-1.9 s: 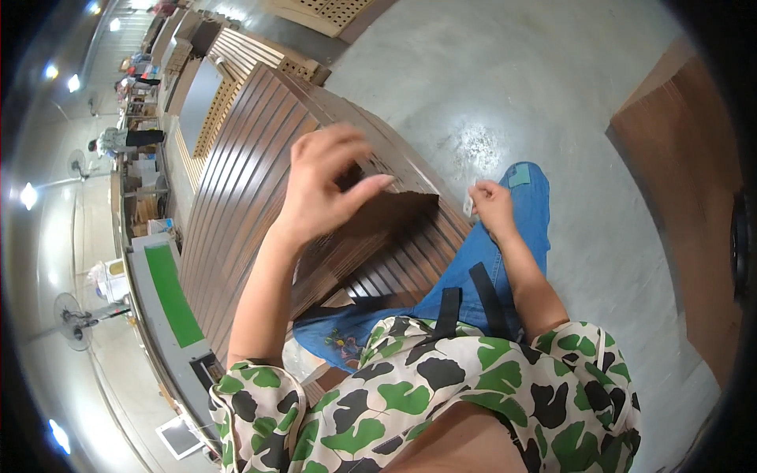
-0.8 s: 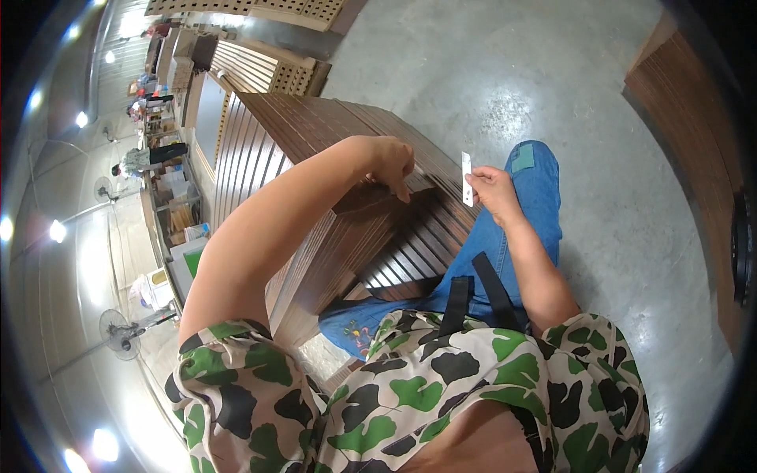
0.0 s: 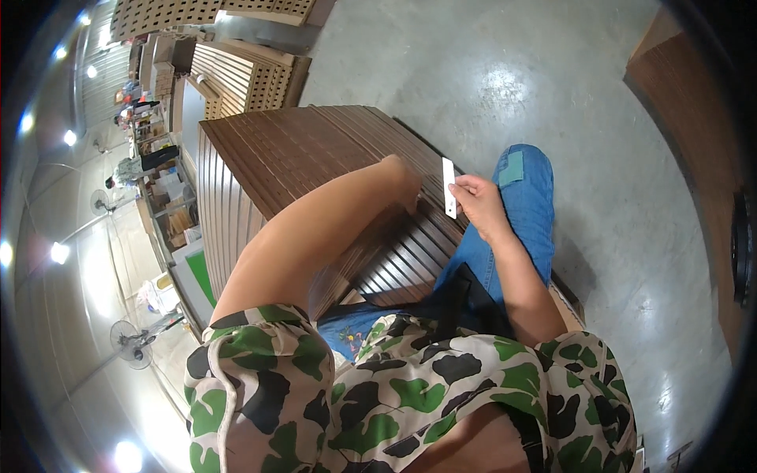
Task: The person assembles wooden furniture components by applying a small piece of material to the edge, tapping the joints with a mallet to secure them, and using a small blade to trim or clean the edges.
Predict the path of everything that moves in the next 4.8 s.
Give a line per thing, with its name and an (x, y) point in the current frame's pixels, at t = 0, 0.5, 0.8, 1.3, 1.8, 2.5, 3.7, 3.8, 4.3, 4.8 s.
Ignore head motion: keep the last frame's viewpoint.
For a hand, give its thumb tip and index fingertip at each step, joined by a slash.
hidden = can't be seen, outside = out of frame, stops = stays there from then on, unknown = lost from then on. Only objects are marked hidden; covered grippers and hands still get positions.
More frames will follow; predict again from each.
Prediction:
small metal blade: (450, 187) (449, 187) (459, 193) (431, 186) (419, 190) (418, 174) (399, 187) (387, 203) (439, 177) (436, 195)
left hand: (413, 211)/(400, 194) (419, 206)/(416, 196) (434, 180)/(437, 170) (328, 273)/(277, 225) (331, 263)/(282, 215) (338, 249)/(293, 205) (341, 248)/(299, 202) (339, 247)/(293, 203) (335, 249)/(290, 208) (333, 251)/(287, 212)
right hand: (451, 186)/(447, 185) (450, 186)/(447, 185) (454, 182)/(452, 182) (429, 185)/(433, 182) (414, 191)/(418, 190) (420, 173)/(423, 172) (398, 186)/(402, 185) (380, 203)/(377, 200) (429, 167)/(433, 168) (431, 181)/(434, 184)

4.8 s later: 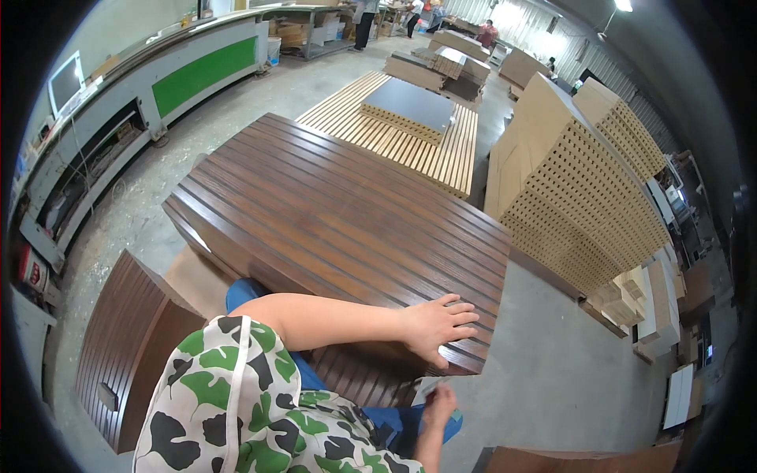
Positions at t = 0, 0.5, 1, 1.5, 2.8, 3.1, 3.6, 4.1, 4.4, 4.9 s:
small metal blade: (431, 388) (476, 400) (454, 429) hidden (453, 270) (438, 269) (445, 272) (440, 269) stops
left hand: (443, 361)/(475, 329) (471, 374)/(471, 375) (485, 384)/(489, 383) (450, 404)/(455, 397) (202, 221)/(193, 221) (190, 205)/(178, 196) (219, 256)/(222, 258) (220, 251)/(222, 252) (210, 245)/(214, 246) (180, 199)/(190, 195)
right hand: (441, 383)/(439, 386) (483, 401)/(478, 401) (464, 421)/(460, 422) (485, 422)/(481, 424) (462, 297)/(472, 281) (451, 296)/(458, 277) (458, 287)/(462, 278) (456, 281)/(459, 273) (450, 281)/(453, 272) (447, 288)/(453, 275)

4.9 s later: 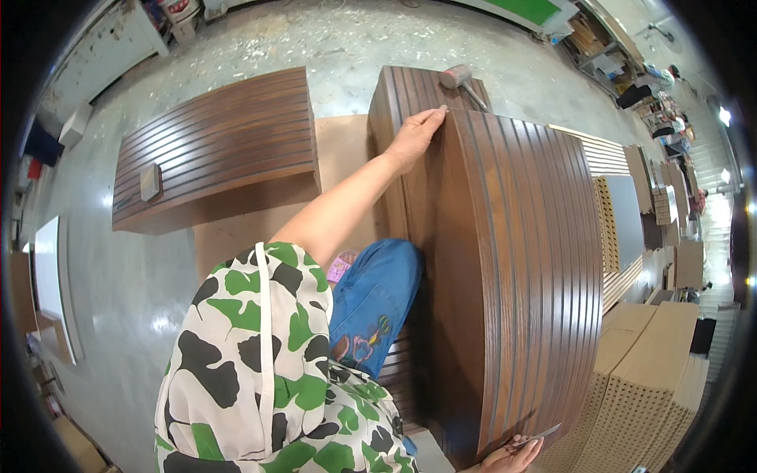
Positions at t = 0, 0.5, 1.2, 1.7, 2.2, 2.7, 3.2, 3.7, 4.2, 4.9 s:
left hand: (443, 110)/(451, 113) (441, 110)/(437, 107) (476, 408)/(509, 404) (479, 406)/(517, 391) (479, 408)/(513, 393) (478, 402)/(517, 385) (479, 402)/(518, 385) (481, 404)/(518, 391) (481, 414)/(517, 388) (469, 430)/(518, 387)
right hand: (527, 437)/(538, 434) (528, 440)/(535, 431) (514, 455)/(519, 453) (415, 425)/(418, 418) (422, 428)/(409, 412) (413, 406)/(402, 392) (429, 438)/(430, 417) (447, 464)/(447, 448) outside/(453, 472) (441, 458)/(436, 456)

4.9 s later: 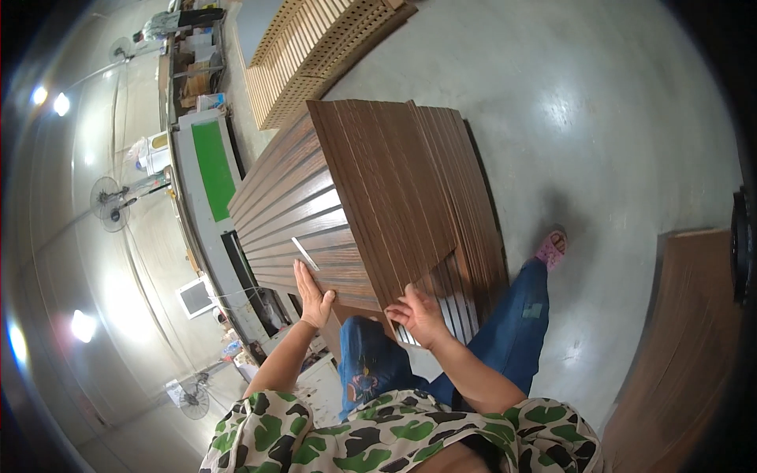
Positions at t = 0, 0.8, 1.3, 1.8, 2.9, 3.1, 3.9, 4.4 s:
small metal blade: (305, 254) (305, 254) (305, 254) (310, 235) (331, 209) (335, 225) (639, 147) hidden
left hand: (334, 291)/(300, 263) (356, 286)/(315, 257) (358, 275)/(318, 251) (470, 374)/(461, 362) (504, 429)/(505, 425) (500, 426)/(502, 423) (481, 372)/(477, 363) (340, 263)/(349, 297)
right hand: (406, 288)/(400, 293) (336, 83)/(348, 77) (352, 91)/(365, 77) (321, 222)/(323, 202) (341, 197)/(342, 186) (351, 209)/(352, 198) (642, 133)/(648, 136) (628, 46)/(630, 42)

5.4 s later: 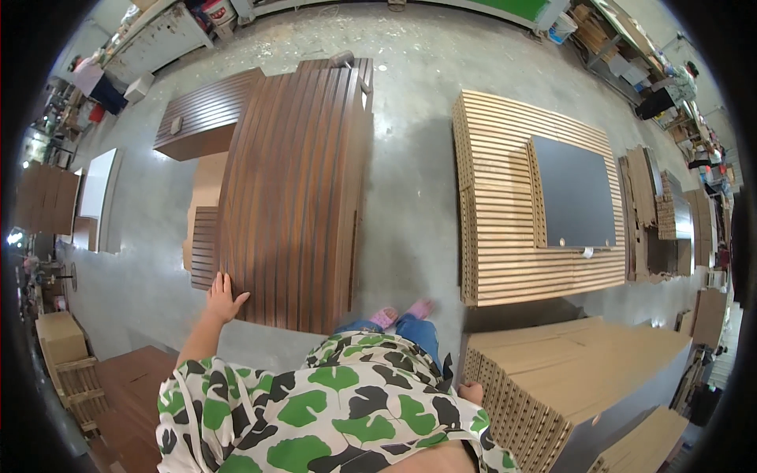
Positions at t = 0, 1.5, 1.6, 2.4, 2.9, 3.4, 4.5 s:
small metal blade: hidden (487, 80) (476, 76) (386, 58) (335, 89) (334, 79) (334, 79)
rubber mallet: (345, 61) (345, 61) (345, 61) (345, 61) (345, 61) (352, 56) (391, 44)
left hand: (246, 295)/(225, 275) (386, 79)/(377, 80) (401, 85)/(393, 89) (407, 89)/(402, 96) (430, 97)/(425, 106) (387, 80)/(387, 89) (353, 64)/(346, 64)
right hand: (458, 387)/(462, 387) (489, 96)/(494, 100) (477, 74)/(481, 77) (391, 67)/(390, 66) (347, 101)/(356, 101) (371, 72)/(373, 72) (401, 61)/(405, 62)

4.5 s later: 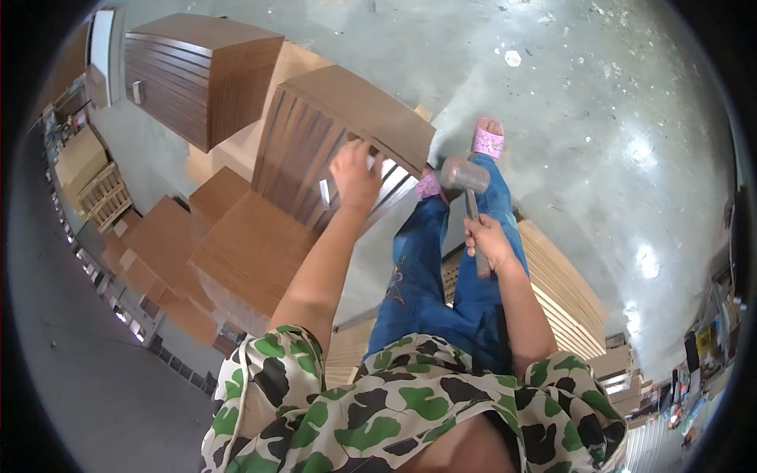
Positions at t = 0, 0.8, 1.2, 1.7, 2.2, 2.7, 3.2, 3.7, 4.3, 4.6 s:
rubber mallet: (471, 201) (432, 226) (432, 208) (443, 201) (447, 150) (437, 140) (428, 146) (430, 146) (463, 152) (453, 192)
left hand: (381, 157)/(370, 143) (290, 76)/(284, 81) (290, 78)/(285, 83) (289, 77)/(286, 81) (285, 76)/(283, 85) (285, 79)/(282, 87) (291, 80)/(287, 85) (288, 82)/(286, 85) (326, 91)/(320, 91) (421, 253)/(423, 251)
right hand: (464, 220)/(468, 226) (425, 240)/(427, 243) (425, 230)/(429, 233) (435, 228)/(438, 231) (453, 195)/(459, 185) (446, 187)/(450, 177) (442, 193)/(448, 179) (442, 201)/(448, 186) (486, 194)/(488, 186) (494, 210)/(503, 211)

